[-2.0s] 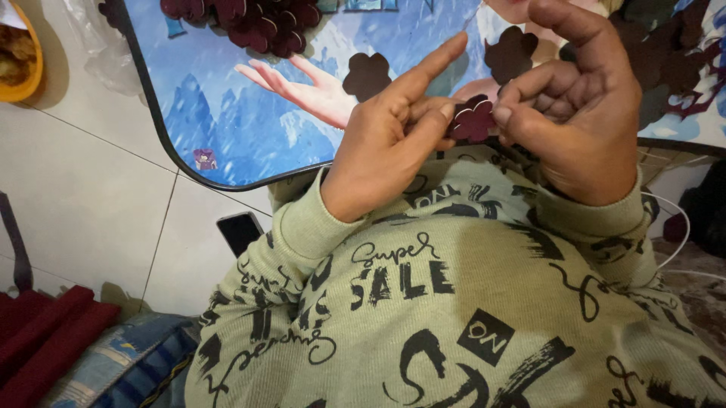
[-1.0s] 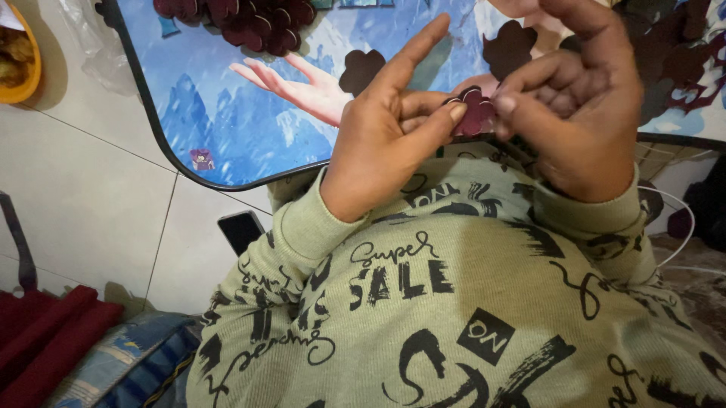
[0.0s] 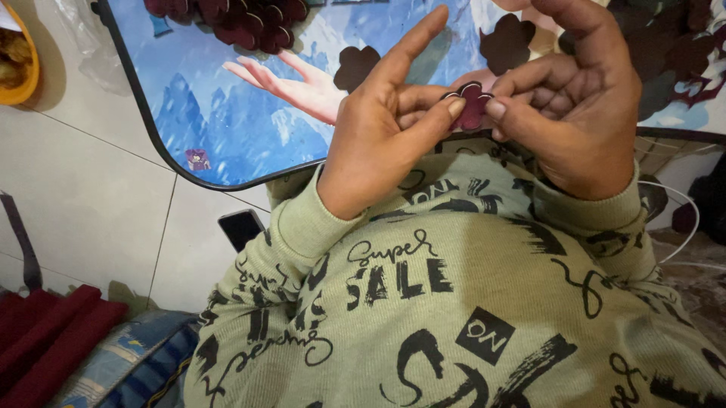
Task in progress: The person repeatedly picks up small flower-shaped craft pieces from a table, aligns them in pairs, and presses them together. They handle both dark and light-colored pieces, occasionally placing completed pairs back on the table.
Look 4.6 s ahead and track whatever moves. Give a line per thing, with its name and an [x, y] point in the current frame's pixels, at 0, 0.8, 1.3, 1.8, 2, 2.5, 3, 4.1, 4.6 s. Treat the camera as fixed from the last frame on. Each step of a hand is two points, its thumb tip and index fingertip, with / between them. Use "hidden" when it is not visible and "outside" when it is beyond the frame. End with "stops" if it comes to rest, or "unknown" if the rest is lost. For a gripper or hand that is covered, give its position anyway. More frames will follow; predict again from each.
maroon layered flower piece: [471, 107] [470, 102] [487, 84] [484, 88] [483, 89] [478, 103] [473, 102] [594, 143] [678, 126]
left hand: [453, 108]/[434, 18] [457, 102]/[431, 18] [456, 102]/[425, 7] [457, 106]/outside [458, 105]/[427, 2] [462, 102]/[443, 5] [454, 96]/[432, 17] [527, 92]/[531, 26] [583, 59]/outside
right hand: [497, 97]/outside [491, 107]/[543, 7] [507, 86]/outside [505, 86]/outside [504, 86]/outside [495, 103]/outside [486, 123]/[596, 28] [591, 167]/[642, 136] [703, 141]/outside

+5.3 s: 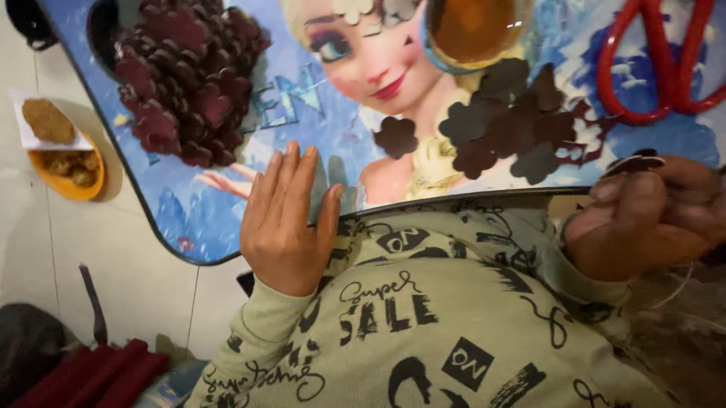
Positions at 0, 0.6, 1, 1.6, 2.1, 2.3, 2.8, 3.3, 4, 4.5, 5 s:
maroon layered flower piece: [633, 165] hidden hidden hidden hidden hidden hidden hidden hidden hidden [577, 126]
handful of dark flower cutouts: hidden hidden hidden hidden hidden hidden hidden [137, 131] [66, 149] [55, 190] [351, 131]
left hand: [332, 185]/[310, 151] [520, 143]/[526, 84] [293, 161]/[278, 150] [121, 117]/[135, 122] [111, 126]/[106, 116] [110, 120]/[90, 118] [99, 102]/[80, 100] [146, 124]/[77, 109] [46, 121]/[35, 120] [76, 183]/[65, 148] [357, 191]/[306, 97]
right hand: [644, 182]/[676, 179] [687, 146]/[697, 151] [433, 121]/[445, 123] [248, 110]/[257, 111] [261, 95]/[271, 98] [272, 94]/[281, 98] [282, 96]/[292, 101] [280, 100]/[291, 105] [294, 100]/[305, 107] [583, 121]/[570, 128] [603, 141]/[608, 130]

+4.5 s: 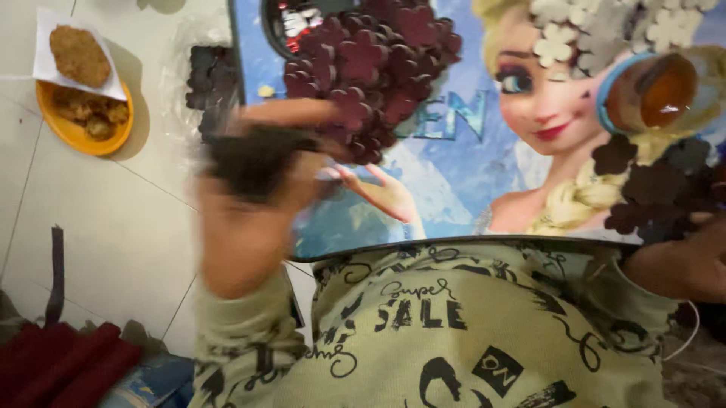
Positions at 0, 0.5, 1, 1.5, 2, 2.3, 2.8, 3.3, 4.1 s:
maroon layered flower piece: hidden [701, 201] [697, 209] [692, 162] [581, 202] [575, 200] stops
handful of dark flower cutouts: [256, 162] [532, 164] [533, 159] [538, 157] [517, 146] [522, 146] [517, 148] [506, 158] [506, 158]
left hand: [317, 165]/[310, 124] [520, 220]/[535, 127] [522, 191]/[515, 148] [507, 156]/[505, 129] [500, 186]/[522, 164] [515, 191]/[529, 167] [519, 193]/[545, 182] [576, 251]/[607, 243] [602, 258]/[621, 231]
right hand: outside/[714, 205] outside outside [716, 176]/outside [603, 204]/[714, 164] [629, 208]/[686, 186] outside [639, 268]/[684, 246] [657, 268]/[707, 236]

